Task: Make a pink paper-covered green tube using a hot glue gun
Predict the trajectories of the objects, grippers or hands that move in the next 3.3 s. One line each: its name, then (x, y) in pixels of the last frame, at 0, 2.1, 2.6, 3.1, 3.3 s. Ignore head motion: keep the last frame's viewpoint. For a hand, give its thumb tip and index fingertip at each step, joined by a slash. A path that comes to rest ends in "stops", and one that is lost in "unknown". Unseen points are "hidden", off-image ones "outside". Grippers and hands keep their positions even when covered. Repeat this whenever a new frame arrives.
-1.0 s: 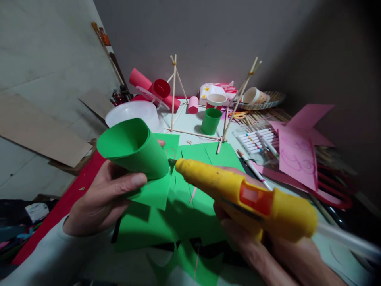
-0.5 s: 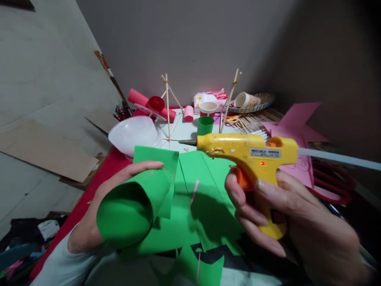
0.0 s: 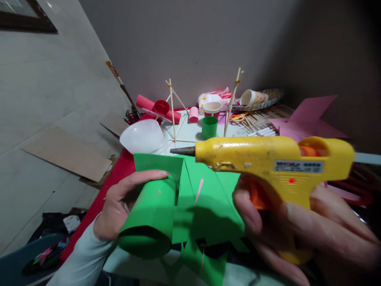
green paper tube with flat base: (152, 208) (141, 167) (169, 191) (163, 188) (164, 188)
yellow hot glue gun: (280, 171) (212, 171) (208, 176) (201, 175) (198, 174)
left hand: (154, 195)/(161, 176) (139, 160)/(150, 154) (158, 186)/(168, 160) (159, 192)/(166, 162) (163, 193)/(173, 166)
right hand: (269, 204)/(243, 225) (209, 164)/(195, 178) (211, 170)/(218, 190) (145, 230)/(143, 194) (156, 210)/(154, 191)

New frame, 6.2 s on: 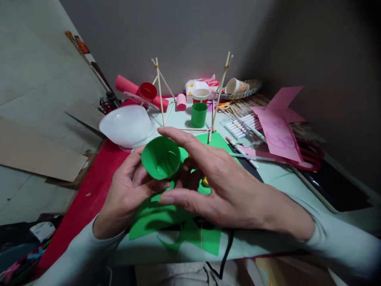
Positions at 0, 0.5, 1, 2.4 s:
green paper tube with flat base: (162, 159) (157, 161) (143, 164) (144, 153)
left hand: (173, 181)/(164, 148) (164, 175)/(161, 152) (152, 182)/(149, 146) (155, 166)/(153, 145)
right hand: (155, 199)/(156, 131) (197, 149)/(181, 139) (207, 136)/(198, 133) (186, 169)/(178, 168)

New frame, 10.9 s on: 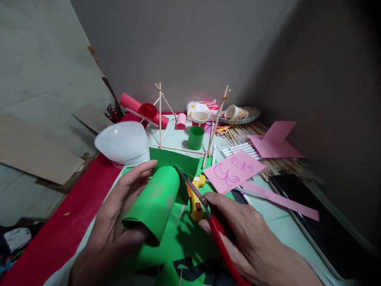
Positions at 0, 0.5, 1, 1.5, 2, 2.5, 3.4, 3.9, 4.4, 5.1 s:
green paper tube with flat base: hidden hidden hidden (146, 218) (147, 222) (152, 208) (159, 187) (145, 200) (147, 204) (162, 221)
red-handled scissors: (213, 222) (214, 223) (221, 228) (229, 233) (227, 234) (219, 236) (218, 226) (213, 230) (217, 228) (219, 232)
right hand: (207, 223)/(200, 209) (199, 228)/(203, 215) (208, 229)/(208, 227) (215, 231)/(221, 238) (211, 240)/(210, 229) (203, 238)/(203, 234) (204, 229)/(200, 217) (201, 232)/(198, 217) (206, 228)/(205, 226) (201, 236)/(206, 231)

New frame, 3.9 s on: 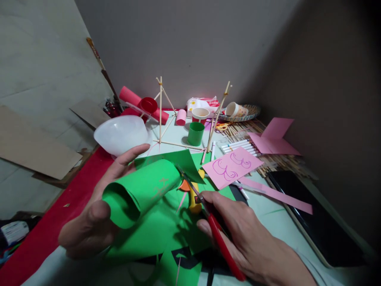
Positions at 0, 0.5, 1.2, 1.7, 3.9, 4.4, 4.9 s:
green paper tube with flat base: (146, 189) (148, 193) (164, 209) (164, 212) (144, 181) (154, 192) (165, 204)
red-handled scissors: (212, 219) (216, 217) (217, 221) (218, 224) (229, 216) (220, 214) (219, 216)
left hand: (113, 202)/(136, 145) (126, 205)/(135, 142) (130, 236)/(151, 153) (138, 234)/(158, 153) (120, 185)/(136, 140) unknown
right hand: (200, 220)/(197, 207) (205, 217)/(204, 216) (200, 225)/(204, 220) (202, 226)/(204, 224) (210, 225)/(209, 218) (201, 224)/(208, 218) (199, 220)/(206, 215)

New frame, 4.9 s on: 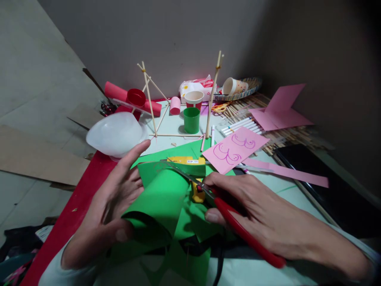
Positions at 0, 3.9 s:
right hand: (200, 211)/(208, 204) (204, 224)/(206, 208)

